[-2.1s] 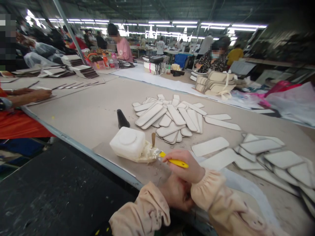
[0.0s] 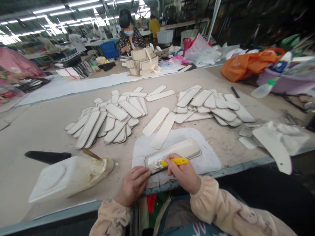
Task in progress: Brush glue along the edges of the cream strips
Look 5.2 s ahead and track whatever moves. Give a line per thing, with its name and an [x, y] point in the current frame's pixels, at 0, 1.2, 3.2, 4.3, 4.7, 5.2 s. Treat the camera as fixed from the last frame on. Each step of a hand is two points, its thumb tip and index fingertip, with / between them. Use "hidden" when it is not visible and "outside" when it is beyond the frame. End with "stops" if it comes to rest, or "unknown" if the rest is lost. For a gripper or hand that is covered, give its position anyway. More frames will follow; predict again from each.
yellow-handled glue brush: [171, 163] [248, 140] [241, 157] [201, 142] stops
thin cream liner strip: [164, 130] [165, 127] [189, 174] [172, 154] [173, 155] [169, 156]
left hand: [146, 176]/[152, 173] [163, 141]/[161, 137] unknown
right hand: [168, 159]/[167, 164] [258, 136]/[245, 138] [228, 156]/[232, 156] [192, 142]/[196, 141] stops

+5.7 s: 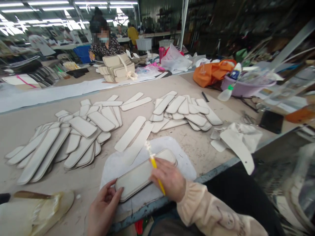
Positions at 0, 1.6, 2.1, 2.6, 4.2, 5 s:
yellow-handled glue brush: [156, 168] [196, 150] [209, 142] [211, 138] [206, 140] [214, 140]
thin cream liner strip: [140, 176] [133, 159] [147, 148] [152, 145] [151, 149] [164, 147]
right hand: [152, 178]/[153, 175] [183, 153]/[191, 149] [200, 145]/[205, 143] [202, 140]/[207, 139] [196, 141]/[201, 141] [204, 139]/[207, 139]

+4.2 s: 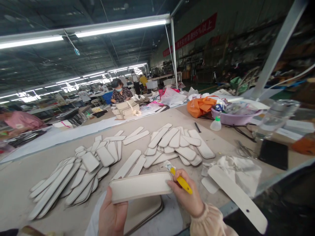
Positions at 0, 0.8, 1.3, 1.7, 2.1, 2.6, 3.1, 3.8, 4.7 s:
yellow-handled glue brush: [181, 180] [187, 181] [199, 176] [209, 169] [199, 181] [181, 186] [175, 188] [147, 219] [158, 205]
thin cream liner strip: [141, 186] [155, 184] [156, 170] [171, 137] [172, 139] stops
thin cream liner strip: [137, 167] [137, 167] [137, 167] [137, 167] [137, 167] [134, 172] [128, 175] [112, 198] [112, 198]
left hand: [112, 187]/[117, 178] [117, 185]/[123, 178] [136, 155]/[138, 152] [158, 129]/[157, 131] [129, 175]/[127, 171] [126, 189]/[125, 189] [115, 191]/[117, 185] outside outside
right hand: [171, 181]/[177, 180] [177, 180]/[182, 180] [190, 173]/[194, 172] [199, 166]/[203, 166] [188, 182]/[191, 179] [174, 187]/[175, 185] [167, 191]/[170, 187] [141, 218]/[140, 218] [150, 202]/[153, 201]

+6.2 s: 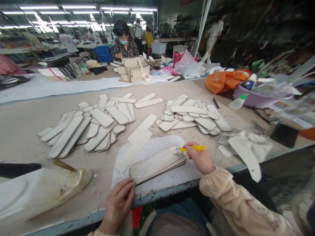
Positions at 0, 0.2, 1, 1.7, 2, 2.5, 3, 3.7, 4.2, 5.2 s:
yellow-handled glue brush: [190, 149] [196, 152] [219, 151] [212, 149] [206, 154] [184, 149] [183, 151] [182, 149] [162, 168] [189, 151]
thin cream liner strip: [134, 150] [134, 150] [135, 147] [176, 161] [164, 168] [155, 163] [156, 163] [154, 164] [153, 163] [156, 164]
left hand: [132, 188]/[135, 185] [132, 188]/[134, 184] [123, 165]/[119, 163] [142, 176]/[134, 168] [144, 185]/[137, 175] [129, 171]/[124, 169] [132, 174]/[127, 170] [136, 172]/[128, 176] [136, 172]/[128, 179] [136, 172]/[127, 170]
right hand: [185, 146]/[183, 150] [190, 148]/[188, 154] [214, 146]/[210, 148] [215, 152]/[209, 149] [194, 155]/[200, 154] [176, 151]/[180, 149] [174, 152]/[178, 150] [176, 151]/[178, 149] [160, 175]/[160, 172] [178, 154]/[184, 149]

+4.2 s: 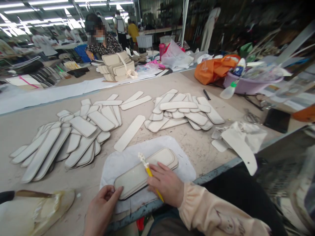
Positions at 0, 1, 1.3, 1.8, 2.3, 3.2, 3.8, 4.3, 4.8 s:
yellow-handled glue brush: [152, 178] [181, 153] [180, 152] [180, 152] [179, 153] [184, 153] [209, 129] [229, 125] [229, 130]
thin cream liner strip: [142, 173] [146, 173] [146, 172] [147, 173] [150, 171] [148, 172] [163, 160] [181, 159] [184, 159]
left hand: [122, 186]/[115, 195] [122, 187]/[114, 184] [124, 186]/[116, 183] [125, 186]/[118, 181] [123, 188]/[119, 181] [122, 194]/[113, 190] [141, 181]/[139, 173] unknown
right hand: [150, 187]/[150, 183] [169, 157]/[175, 151] [169, 156]/[175, 153] [170, 157]/[175, 154] [169, 157]/[176, 153] [172, 157]/[181, 151] [195, 134]/[202, 128] [217, 127]/[220, 125] [216, 131]/[222, 130]

